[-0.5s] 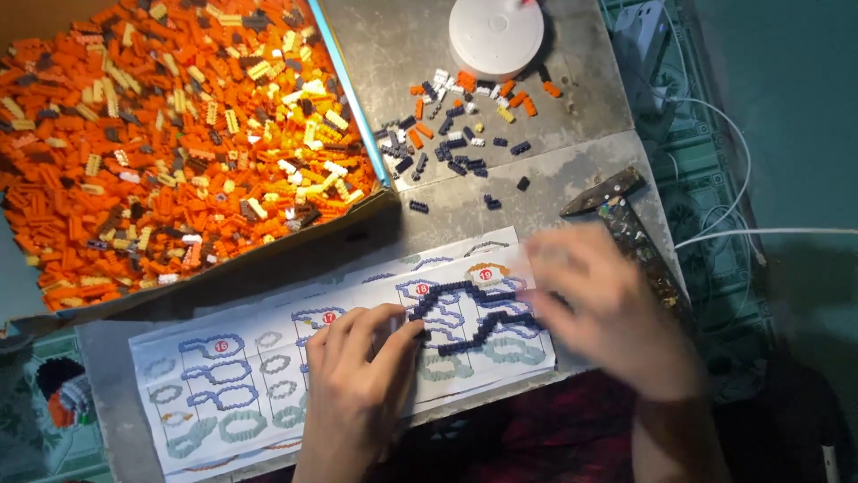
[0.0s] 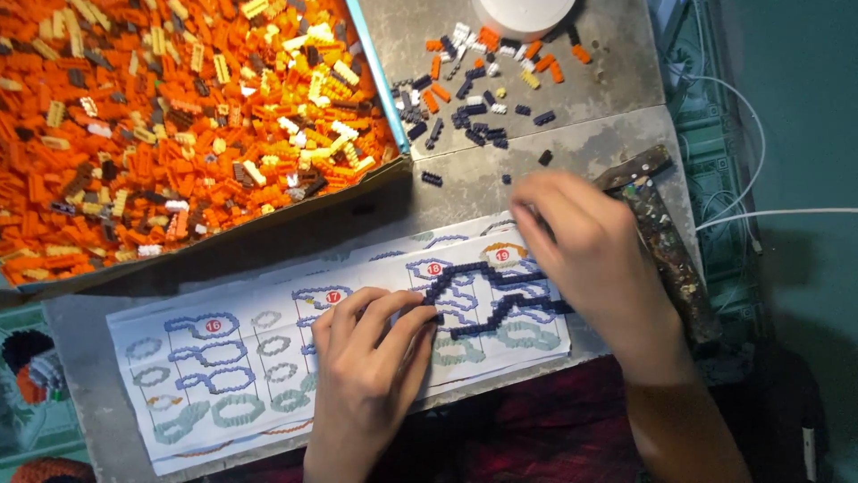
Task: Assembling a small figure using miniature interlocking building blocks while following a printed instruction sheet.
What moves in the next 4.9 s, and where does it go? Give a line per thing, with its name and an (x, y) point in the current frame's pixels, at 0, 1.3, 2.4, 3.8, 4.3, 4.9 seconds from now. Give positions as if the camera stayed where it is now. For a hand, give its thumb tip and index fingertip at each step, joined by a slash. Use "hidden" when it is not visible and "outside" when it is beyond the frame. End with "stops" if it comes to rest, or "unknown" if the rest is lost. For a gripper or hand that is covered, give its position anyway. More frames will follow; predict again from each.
dark navy block outline assembly: (493, 298) (493, 286) (496, 289) (496, 283) (505, 283) (507, 289)
small navy brick: (517, 204) (450, 310) (448, 311) hidden hidden hidden
left hand: (431, 338)/(432, 312) (438, 373)/(438, 349) (437, 333)/(437, 305) (435, 321)/(432, 300) (440, 323)/(434, 300) (446, 332)/(444, 301)
right hand: (521, 216)/(513, 197) (469, 323)/(454, 304) (464, 337)/(451, 317) (463, 117)/(461, 103) (503, 107)/(491, 86) (481, 129)/(484, 122)

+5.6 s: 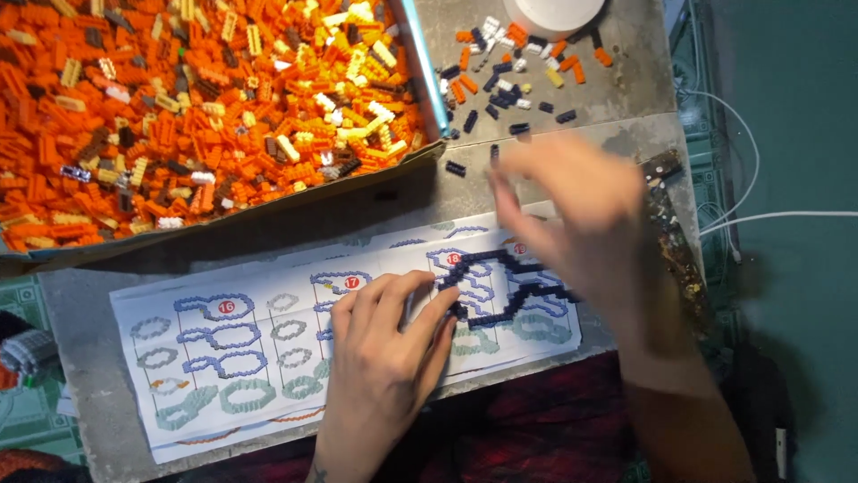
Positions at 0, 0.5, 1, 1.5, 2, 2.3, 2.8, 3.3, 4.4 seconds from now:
dark navy block outline assembly: (512, 287) (505, 276) (500, 272) (502, 273) stops
right hand: (499, 191)/(496, 181) (476, 334)/(470, 318) (474, 332)/(469, 316) (490, 336)/(480, 313) (487, 338)/(482, 326) (487, 337)/(483, 327) (487, 337)/(479, 328) (487, 338)/(479, 329) (484, 332)/(475, 316)

